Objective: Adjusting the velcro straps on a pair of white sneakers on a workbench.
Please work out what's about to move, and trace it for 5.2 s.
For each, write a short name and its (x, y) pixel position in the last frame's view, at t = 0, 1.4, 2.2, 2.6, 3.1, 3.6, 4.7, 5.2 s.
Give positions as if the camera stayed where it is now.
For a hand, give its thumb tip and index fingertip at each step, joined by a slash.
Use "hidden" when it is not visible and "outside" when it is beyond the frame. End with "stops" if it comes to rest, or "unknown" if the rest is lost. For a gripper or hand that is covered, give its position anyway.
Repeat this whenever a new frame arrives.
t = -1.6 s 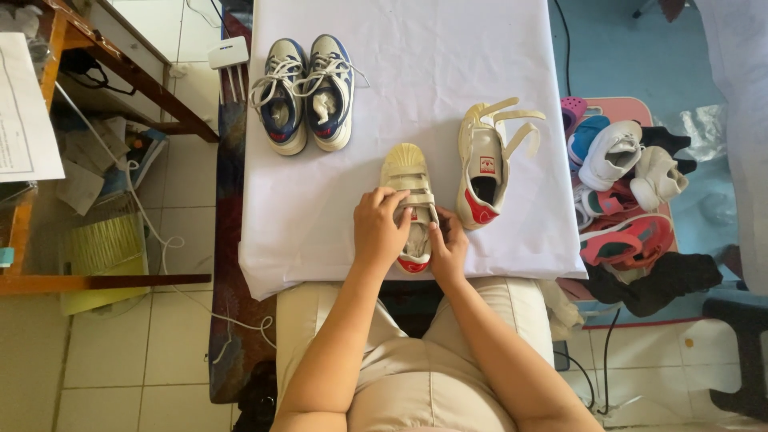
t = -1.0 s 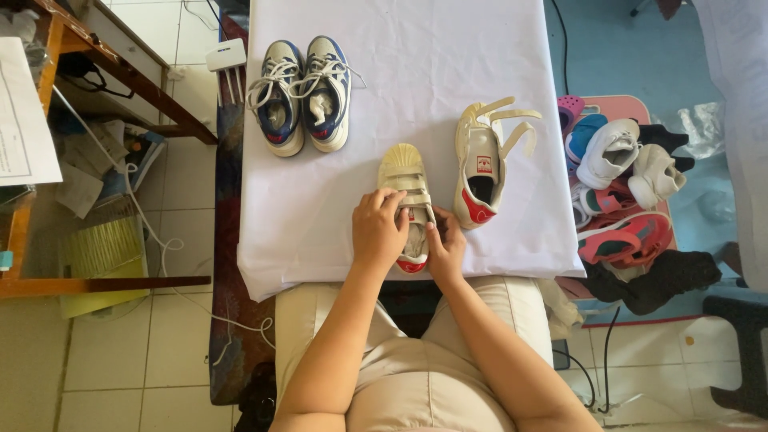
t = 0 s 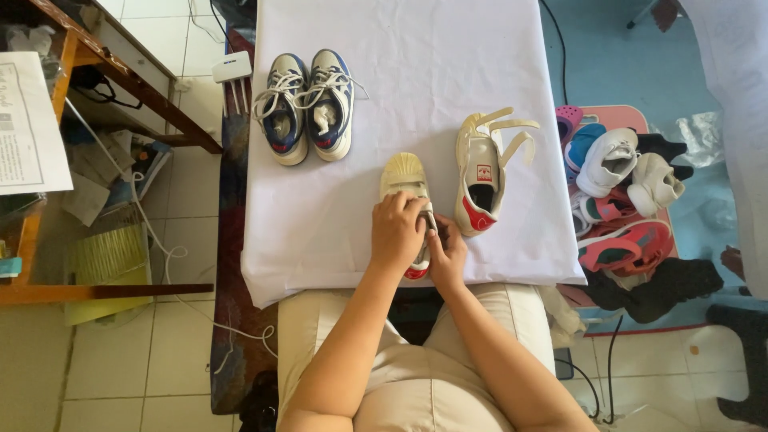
left hand: (420, 220)/(424, 203) (401, 215)/(398, 208) (395, 215)/(394, 212) (415, 220)/(415, 206) (417, 217)/(417, 212) (405, 219)/(404, 216) (396, 213)/(395, 208) (394, 218)/(399, 211)

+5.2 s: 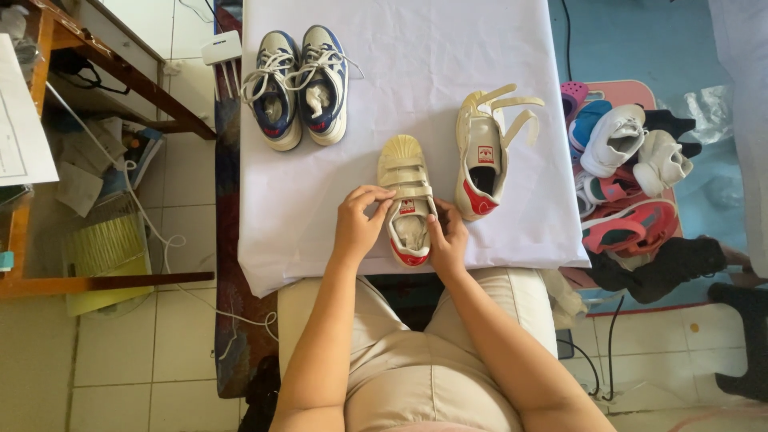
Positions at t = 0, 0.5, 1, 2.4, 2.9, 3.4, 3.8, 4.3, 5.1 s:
left hand: (391, 202)/(396, 195) (393, 200)/(392, 198) (394, 199)/(394, 193) (412, 201)/(411, 196) (406, 201)/(413, 198) (406, 202)/(410, 198) (405, 203)/(409, 198) (374, 191)/(380, 190) (357, 196)/(356, 193)
right hand: (432, 215)/(434, 199) (434, 216)/(435, 200) (434, 215)/(436, 199) (431, 215)/(434, 199) (433, 213)/(435, 198) (433, 215)/(435, 198) (433, 215)/(435, 198) (434, 216)/(436, 200) (411, 267)/(413, 241)

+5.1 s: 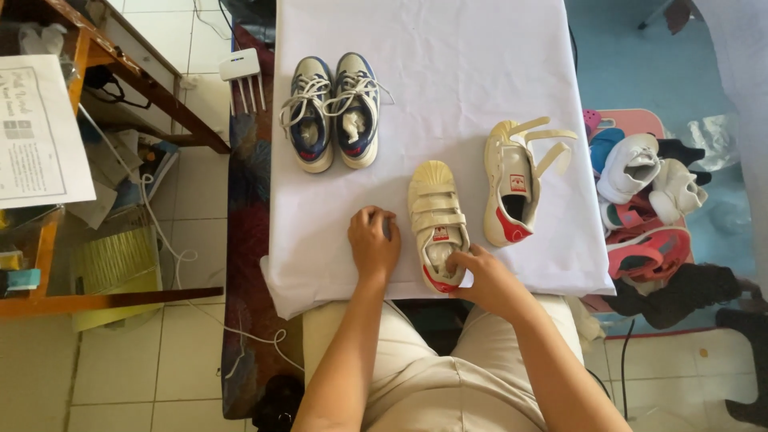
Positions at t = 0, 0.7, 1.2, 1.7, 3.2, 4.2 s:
white velcro sneaker with red heel: (438, 226) (426, 117) (406, 107) stops
white velcro sneaker with red heel: (510, 184) (510, 184) (510, 184) (510, 184) (467, 235) (462, 230)
right hand: (448, 299)/(450, 272) (431, 164)/(437, 145) (413, 159)/(419, 138) (453, 176)/(448, 150) (475, 245)/(477, 220) (455, 188)/(470, 174)

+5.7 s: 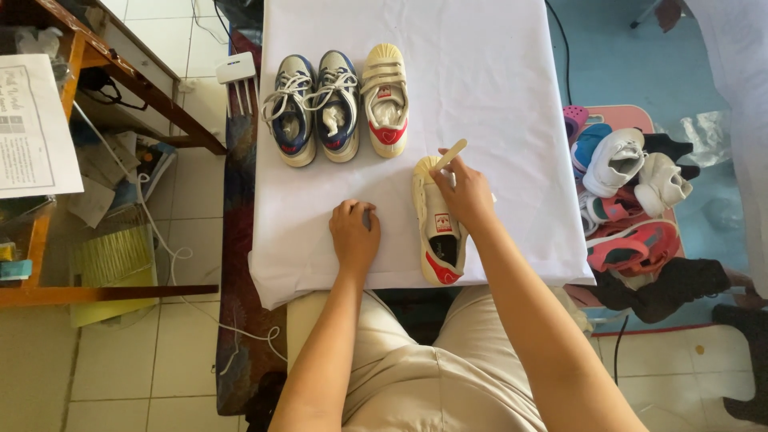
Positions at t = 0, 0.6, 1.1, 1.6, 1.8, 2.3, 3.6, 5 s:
white velcro sneaker with red heel: (439, 221) (440, 219) (441, 220) (438, 226) (436, 231) stops
left hand: (371, 214)/(373, 212) (371, 213)/(373, 211) (418, 186)/(417, 182) (418, 190)/(413, 195) (414, 196)/(411, 201) (412, 194)/(412, 200) (410, 197)/(411, 197) (402, 194)/(408, 200)
right hand: (433, 173)/(441, 153) (463, 175)/(454, 151) (444, 174)/(444, 167) (441, 184)/(447, 182) (439, 192)/(444, 188) (425, 192)/(435, 191) (419, 194)/(427, 197) (413, 193)/(421, 194)

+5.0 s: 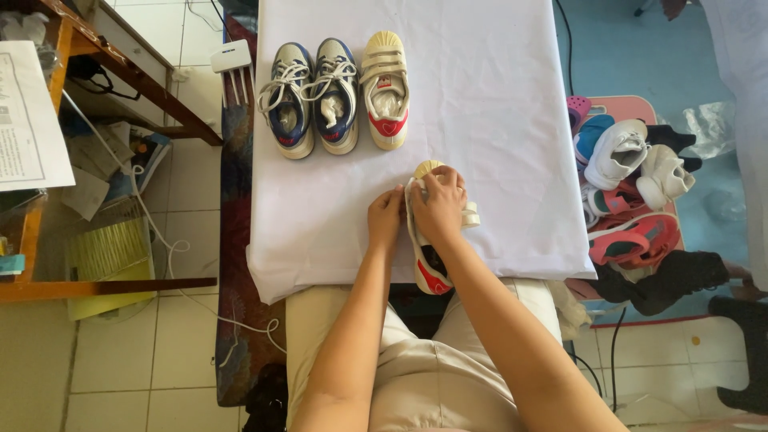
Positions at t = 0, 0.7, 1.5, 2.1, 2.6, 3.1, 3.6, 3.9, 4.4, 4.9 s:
right hand: (413, 187)/(421, 188) (415, 188)/(420, 188) (418, 190)/(422, 181) (436, 212)/(433, 187) (435, 212)/(430, 188) (436, 212)/(430, 188) (434, 212)/(428, 191) (434, 213)/(427, 191) (434, 213)/(425, 193) (435, 214)/(437, 183)

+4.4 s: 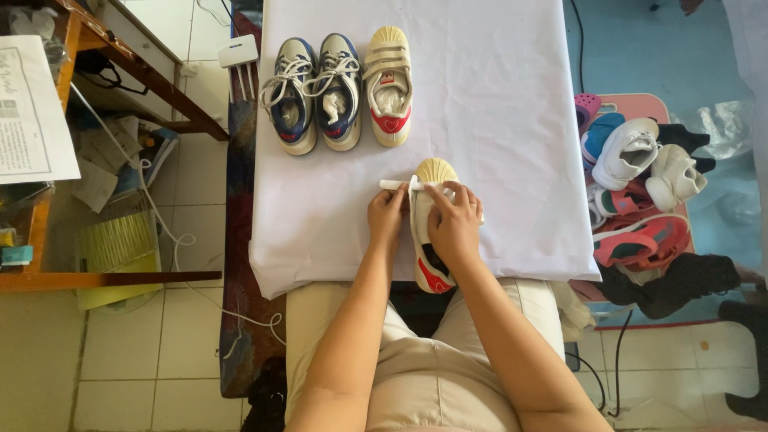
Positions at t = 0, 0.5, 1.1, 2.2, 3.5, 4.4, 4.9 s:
left hand: (407, 183)/(409, 195) (411, 182)/(412, 192) (410, 179)/(411, 190) (416, 182)/(414, 190) (424, 184)/(413, 172) (417, 185)/(413, 184) (419, 186)/(414, 181)
right hand: (436, 209)/(427, 189) (437, 210)/(439, 179) (437, 210)/(418, 189) (438, 208)/(431, 195) (438, 209)/(431, 196) (437, 210)/(421, 190) (437, 209)/(424, 191)

